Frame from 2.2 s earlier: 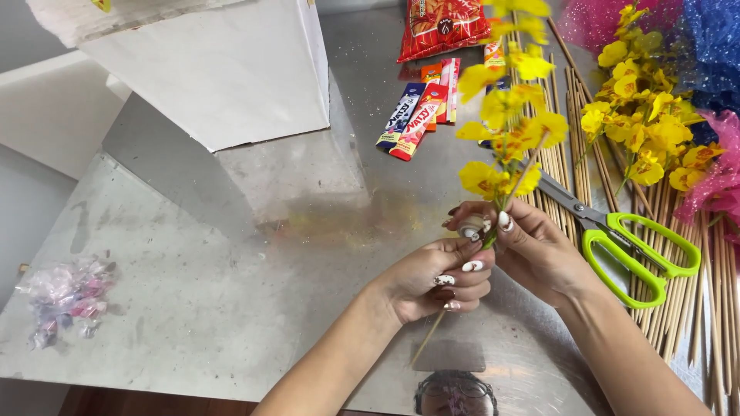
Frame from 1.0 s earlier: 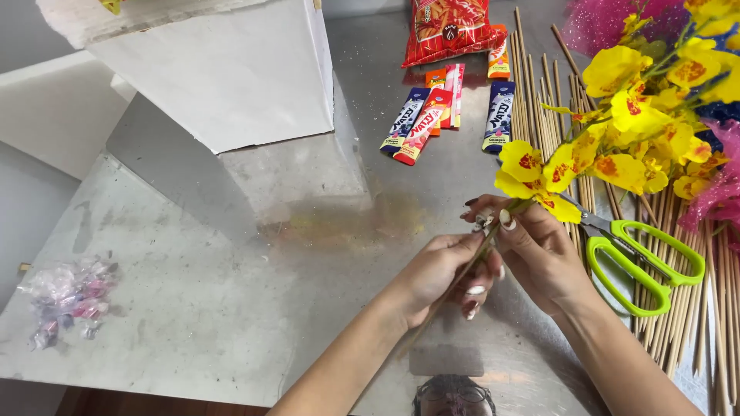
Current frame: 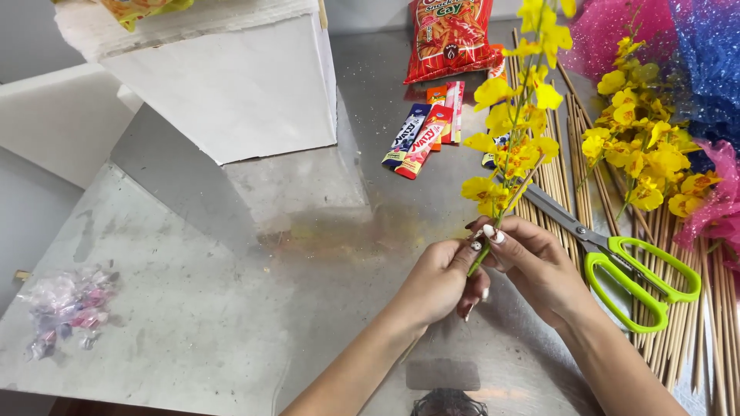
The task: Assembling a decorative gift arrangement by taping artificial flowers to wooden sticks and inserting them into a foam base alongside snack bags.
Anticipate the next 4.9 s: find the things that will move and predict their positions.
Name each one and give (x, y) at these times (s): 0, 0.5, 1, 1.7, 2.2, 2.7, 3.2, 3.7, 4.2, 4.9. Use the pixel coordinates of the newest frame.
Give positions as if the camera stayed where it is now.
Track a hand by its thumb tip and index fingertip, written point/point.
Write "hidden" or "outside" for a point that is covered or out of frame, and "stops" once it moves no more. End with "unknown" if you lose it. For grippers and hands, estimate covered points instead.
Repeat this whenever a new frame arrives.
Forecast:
yellow artificial orchid spray on a wooden stick: (517, 133) (510, 139) (551, 170) (559, 150) (556, 157) (537, 161) (540, 150) (541, 155) (530, 169) (509, 203)
small roll of clear tape: hidden hidden hidden hidden (485, 251) (454, 241) (455, 225) (458, 228) (448, 229) (425, 261)
green-handled scissors: (607, 248) (607, 248) (607, 248) (607, 248) (607, 248) (607, 248) (595, 249) (598, 253) (621, 280) (591, 299)
left hand: (479, 244)/(494, 267) (473, 249)/(480, 268) (479, 240)/(493, 268) (475, 234)/(486, 266) (468, 234)/(468, 263) (439, 220)/(445, 247) (440, 196)/(434, 219) (439, 201)/(433, 222) (432, 218)/(443, 221) (415, 232)/(411, 249)
right hand: (495, 236)/(482, 237) (495, 231)/(480, 241) (488, 228)/(477, 235) (503, 219)/(469, 213) (505, 230)/(472, 224) (485, 224)/(453, 230) (634, 300)/(638, 252) (609, 305)/(625, 268) (635, 314)/(645, 286) (614, 338)/(620, 303)

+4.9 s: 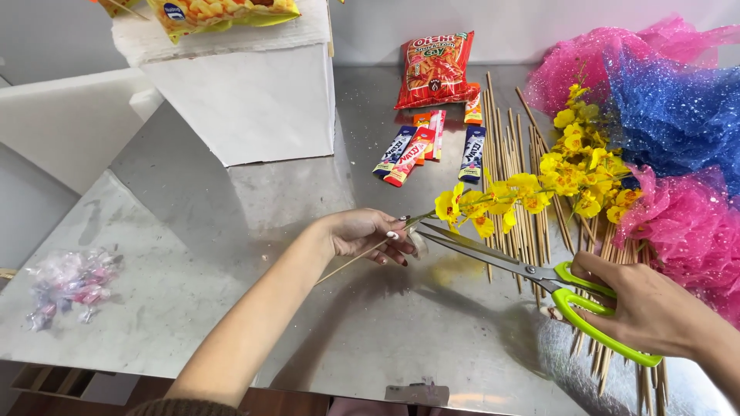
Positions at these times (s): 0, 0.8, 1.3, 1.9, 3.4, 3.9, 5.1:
yellow artificial orchid spray on a wooden stick: (486, 202) (494, 211) (496, 209) (487, 192) (522, 157) (530, 141) (426, 120)
small roll of clear tape: (416, 242) (423, 250) (425, 248) (396, 207) stops
green-handled scissors: (549, 276) (546, 274) (549, 272) (556, 269) (561, 285) stops
left hand: (406, 226)/(402, 240) (415, 232)/(406, 245) (416, 231)/(415, 244) (411, 216)/(415, 234) (452, 234)/(451, 257) (456, 239)/(442, 267) (396, 245)/(392, 233)
right hand: (569, 313)/(574, 286) (565, 300)/(566, 287) (571, 297)/(566, 275) (568, 290)/(584, 271) (453, 229)/(450, 237) (461, 234)/(459, 239) (430, 234)/(428, 259)

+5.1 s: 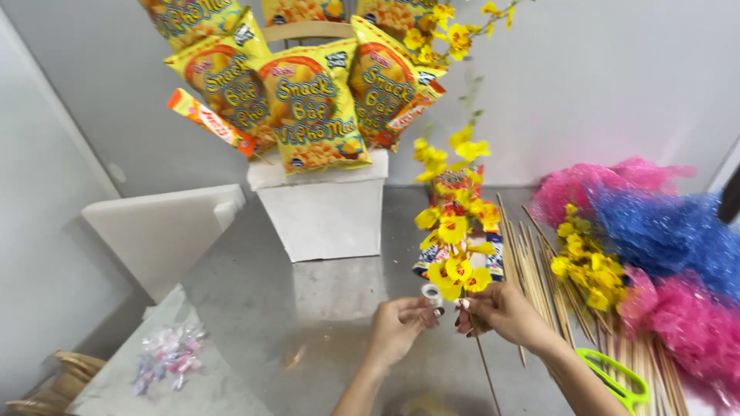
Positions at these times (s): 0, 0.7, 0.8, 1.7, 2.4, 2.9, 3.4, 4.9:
yellow artificial orchid spray on a wooden stick: (453, 225) (280, 220) (241, 221) (63, 109) (97, 58) (136, 59) (145, 67) (156, 79)
left hand: (436, 313)/(431, 305) (308, 274)/(315, 272) (275, 276)/(286, 271) (137, 155)/(142, 157) (168, 105)/(163, 97) (201, 107)/(203, 103) (205, 113)/(207, 111) (223, 118)/(225, 112)
right hand: (462, 304)/(461, 324) (319, 292)/(318, 308) (298, 300)/(286, 303) (175, 185)/(169, 199) (243, 188)/(242, 195) (240, 185)/(239, 190) (216, 182)/(216, 180) (205, 166)/(205, 167)

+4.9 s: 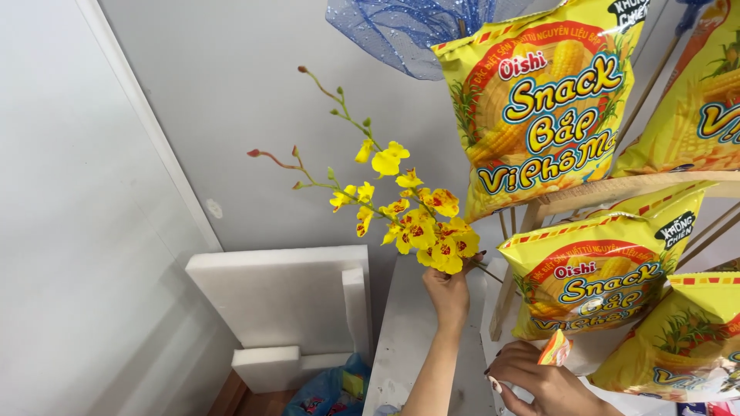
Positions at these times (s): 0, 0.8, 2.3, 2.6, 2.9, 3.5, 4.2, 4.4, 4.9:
yellow artificial orchid spray on a wooden stick: (410, 220) (430, 225) (422, 225) (422, 225) (422, 225) (422, 225) (418, 224) (417, 230) (422, 219)
left hand: (468, 257)/(471, 248) (480, 262)/(482, 256) (478, 295)/(477, 281) (494, 350)/(498, 369) (520, 357)/(499, 345) (494, 356)/(498, 351) (480, 275)/(477, 262) (485, 268)/(486, 270) (481, 257)/(490, 264)
right hand: (496, 382)/(491, 379) (500, 386)/(503, 386) outside outside (714, 410)/(738, 378) (625, 413)/(654, 387) outside/(495, 412) (496, 401)/(483, 385) (486, 371)/(479, 358)

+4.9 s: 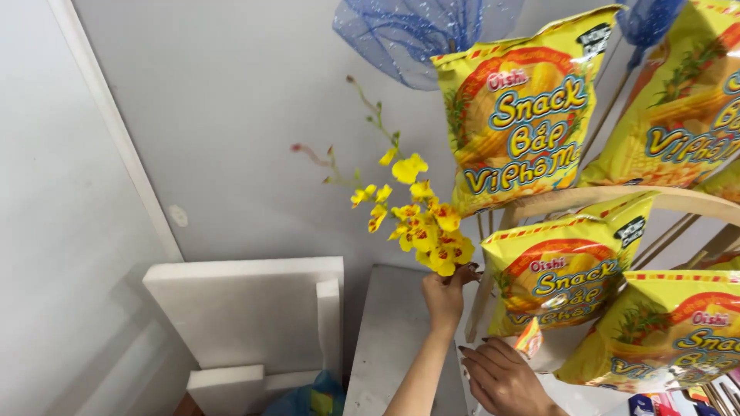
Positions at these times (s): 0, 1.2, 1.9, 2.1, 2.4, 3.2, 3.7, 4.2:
yellow artificial orchid spray on a wooden stick: (419, 222) (394, 218) (427, 225) (446, 220) (461, 216) (478, 217) (478, 216) (482, 233)
left hand: (467, 264)/(475, 271) (450, 261)/(452, 265) (460, 273)/(465, 274) (461, 275)/(471, 268) (469, 275)/(476, 269) (483, 277)/(486, 271) (482, 281)/(482, 272) (482, 283)/(479, 287)
right hand: (471, 375)/(464, 362) (468, 376)/(460, 366) (466, 383)/(462, 374) (466, 383)/(463, 375) (468, 384)/(467, 379) (476, 387)/(478, 386) (475, 387)/(482, 389) (481, 402)/(489, 405)

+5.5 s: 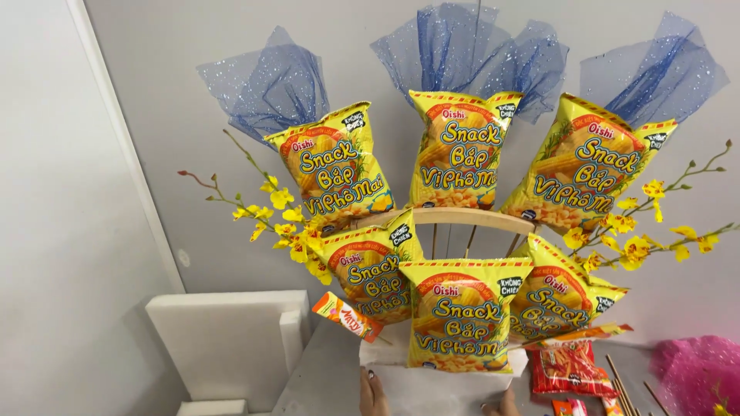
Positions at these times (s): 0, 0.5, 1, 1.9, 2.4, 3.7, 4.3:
white foam gift base with yellow snack bags: (439, 387) (441, 391) (443, 395) outside stops
orange candy packet on a stick: (348, 317) (348, 317) (348, 317) (354, 318) (352, 308) (344, 317) (299, 318)

